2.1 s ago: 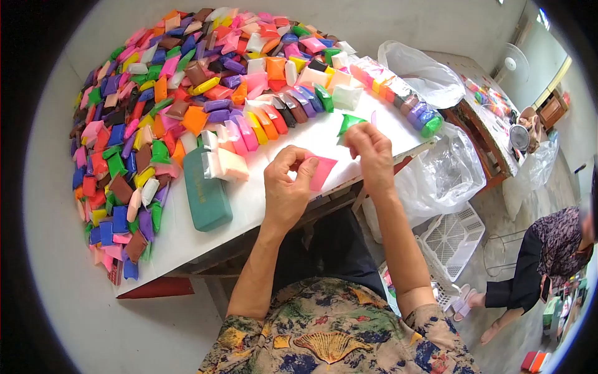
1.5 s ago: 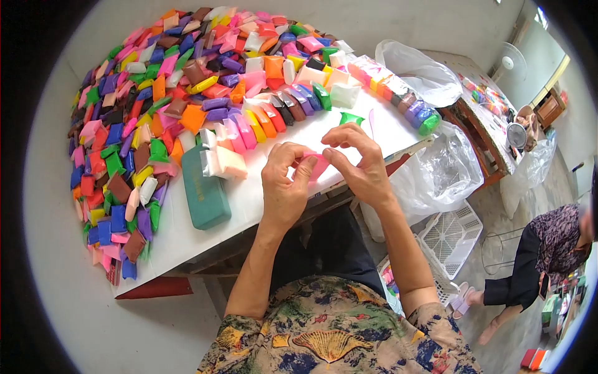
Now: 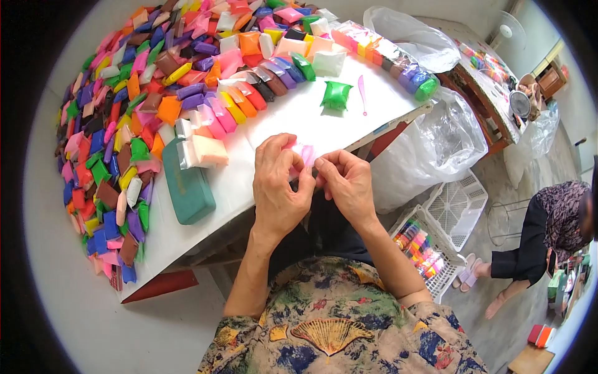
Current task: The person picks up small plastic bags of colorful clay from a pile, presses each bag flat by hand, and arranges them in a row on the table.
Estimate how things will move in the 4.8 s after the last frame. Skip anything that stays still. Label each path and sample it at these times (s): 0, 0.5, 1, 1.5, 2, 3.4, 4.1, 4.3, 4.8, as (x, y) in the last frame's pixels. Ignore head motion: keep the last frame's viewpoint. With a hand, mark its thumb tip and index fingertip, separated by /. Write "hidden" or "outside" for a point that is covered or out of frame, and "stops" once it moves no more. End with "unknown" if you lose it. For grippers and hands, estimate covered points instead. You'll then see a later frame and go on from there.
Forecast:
left hand: (304, 169)/(296, 168) (305, 171)/(299, 169) (306, 168)/(298, 167) (299, 168)/(296, 165) (298, 168)/(295, 166) (301, 171)/(297, 168) (295, 173)/(296, 169) (297, 180)/(299, 167) (289, 142)/(286, 131)
right hand: (317, 158)/(315, 167) (318, 159)/(315, 166) (317, 160)/(315, 166) (319, 166)/(323, 158) (320, 173)/(315, 162) (323, 172)/(325, 167) (338, 200)/(343, 200) (382, 191)/(385, 193) (359, 156)/(362, 159)

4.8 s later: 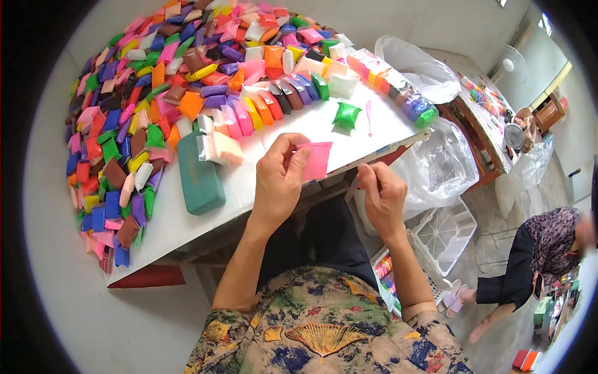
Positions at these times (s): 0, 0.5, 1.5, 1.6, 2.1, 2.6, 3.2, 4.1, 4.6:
left hand: (306, 150)/(304, 140) (301, 147)/(290, 127) (302, 148)/(290, 123) (301, 149)/(291, 124) (303, 152)/(301, 134) (303, 153)/(302, 136) (304, 154)/(302, 145) (302, 153)/(300, 141) (300, 148)/(296, 135)
right hand: (363, 170)/(366, 173) (318, 163)/(319, 144) (330, 128)/(333, 131) (321, 137)/(323, 129) (319, 147)/(321, 137) (319, 148)/(320, 141) (317, 150)/(320, 141) (337, 138)/(344, 134) (322, 144)/(323, 133)

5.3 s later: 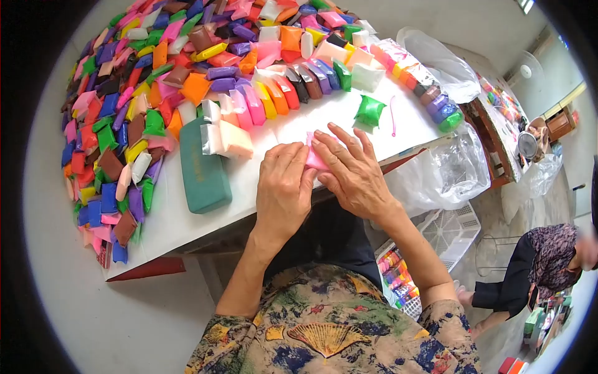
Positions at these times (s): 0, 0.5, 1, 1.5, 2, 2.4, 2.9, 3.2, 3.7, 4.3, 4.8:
light pink clay bag: (317, 153) (319, 151) (318, 150) (315, 148) (292, 139) (250, 134) (245, 131) (249, 135) stops
hot pink clay bag: (173, 30) (173, 30) (173, 30) (173, 30) (173, 30) (173, 30) (173, 30) (173, 30) (173, 30) (178, 12) (324, 154)
left hand: (311, 170)/(305, 147) (310, 169)/(302, 149) (308, 171)/(305, 166) (306, 170)/(304, 168) (294, 181)/(286, 167) (260, 203)/(255, 186) (222, 216)/(217, 200) (159, 174)/(152, 161) (153, 68)/(149, 63) (177, 21)/(163, 6) (332, 168)/(310, 129)
right hand: (320, 176)/(316, 142) (325, 178)/(334, 146) (332, 167)/(338, 162) (336, 167)/(342, 162) (291, 161)/(297, 135) (260, 153)/(254, 121) (256, 148)/(255, 125) (269, 158)/(266, 125) (285, 163)/(282, 143) (283, 156)/(284, 141) (336, 171)/(332, 146)

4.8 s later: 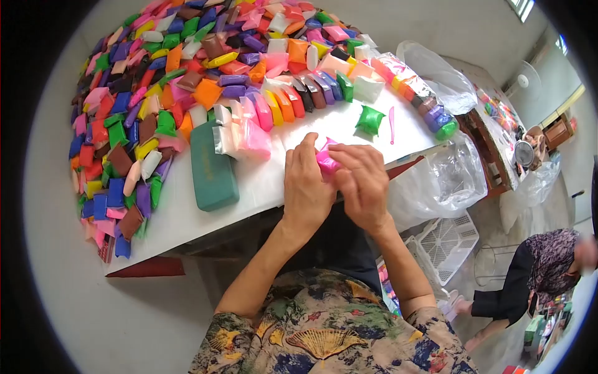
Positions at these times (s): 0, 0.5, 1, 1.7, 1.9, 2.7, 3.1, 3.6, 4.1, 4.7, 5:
hot pink clay bag: (328, 158) (317, 160) (321, 157) (325, 160) (323, 162) (329, 157) (330, 157) (335, 162) (305, 142) (295, 142) (277, 132)
left hand: (335, 171)/(315, 135) (305, 169)/(306, 154) (306, 162)/(306, 159) (305, 164)/(306, 162) (305, 165)/(304, 162) (311, 174)/(308, 170) (315, 175)/(313, 173) (311, 181)/(311, 169) (284, 174)/(283, 167) (286, 158)/(291, 167) (288, 182)/(286, 183)
right hand: (339, 172)/(336, 150) (318, 182)/(318, 151) (318, 185)/(314, 153) (331, 178)/(325, 146) (327, 184)/(320, 152) (339, 177)/(345, 173) (343, 177)/(346, 176) (338, 164)/(339, 167) (308, 153)/(313, 134) (298, 153)/(305, 139) (278, 145)/(288, 131)

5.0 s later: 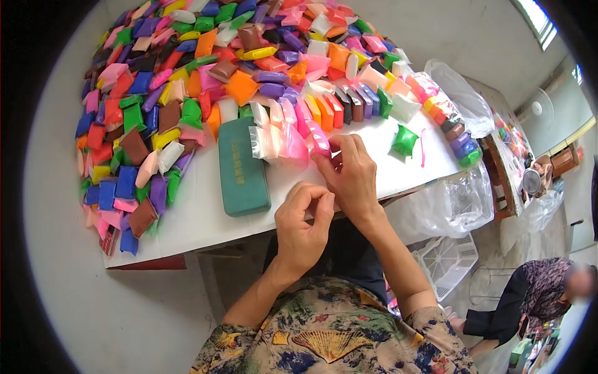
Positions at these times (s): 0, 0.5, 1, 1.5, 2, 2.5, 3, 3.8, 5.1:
hot pink clay bag: (318, 142) (306, 142) (304, 140) (305, 140) stops
left hand: (330, 198)/(326, 198) (318, 194)/(315, 168) (325, 217)/(321, 192) (299, 218)/(302, 194) (225, 74)/(225, 67) (237, 26)/(233, 20) (228, 43)/(226, 25) (288, 17)/(291, 10) (283, 36)/(293, 28)
right hand: (317, 155)/(330, 142) (318, 162)/(320, 141) (313, 161)/(318, 139) (319, 162)/(325, 142) (349, 167)/(354, 164) (347, 168)/(352, 165) unknown

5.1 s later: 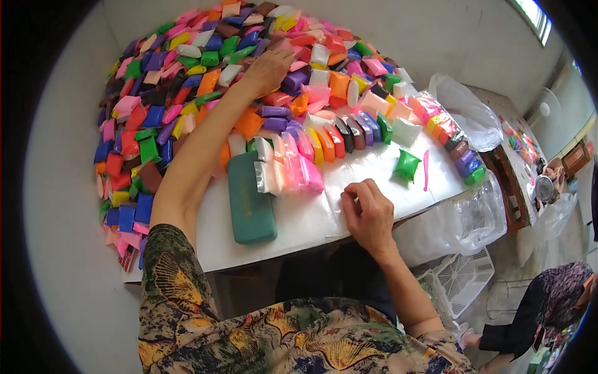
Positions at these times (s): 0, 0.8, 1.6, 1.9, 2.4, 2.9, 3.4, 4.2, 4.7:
pink clay bag: (298, 65) (288, 79) (284, 85) (281, 82) (284, 82) (284, 87) (279, 91) stops
yellow clay bag: (361, 84) (361, 84) (361, 84) (361, 84) (361, 84) (361, 84) (361, 84) (380, 82) (396, 203)
left hand: (284, 67)/(293, 58) (278, 75)/(279, 74) (272, 82)/(277, 71) (271, 82)/(273, 73) (271, 84)/(277, 73) (274, 92)/(280, 83) (366, 74)/(372, 73) (375, 66)/(374, 66) (400, 185)/(396, 184)
right hand: (345, 197)/(349, 193) (345, 199)/(350, 196) (346, 197)/(351, 194) (346, 198)/(351, 194) (347, 198)/(352, 194) (346, 199)/(351, 195) (346, 197)/(351, 193) (352, 198)/(357, 195) (415, 214)/(424, 199)

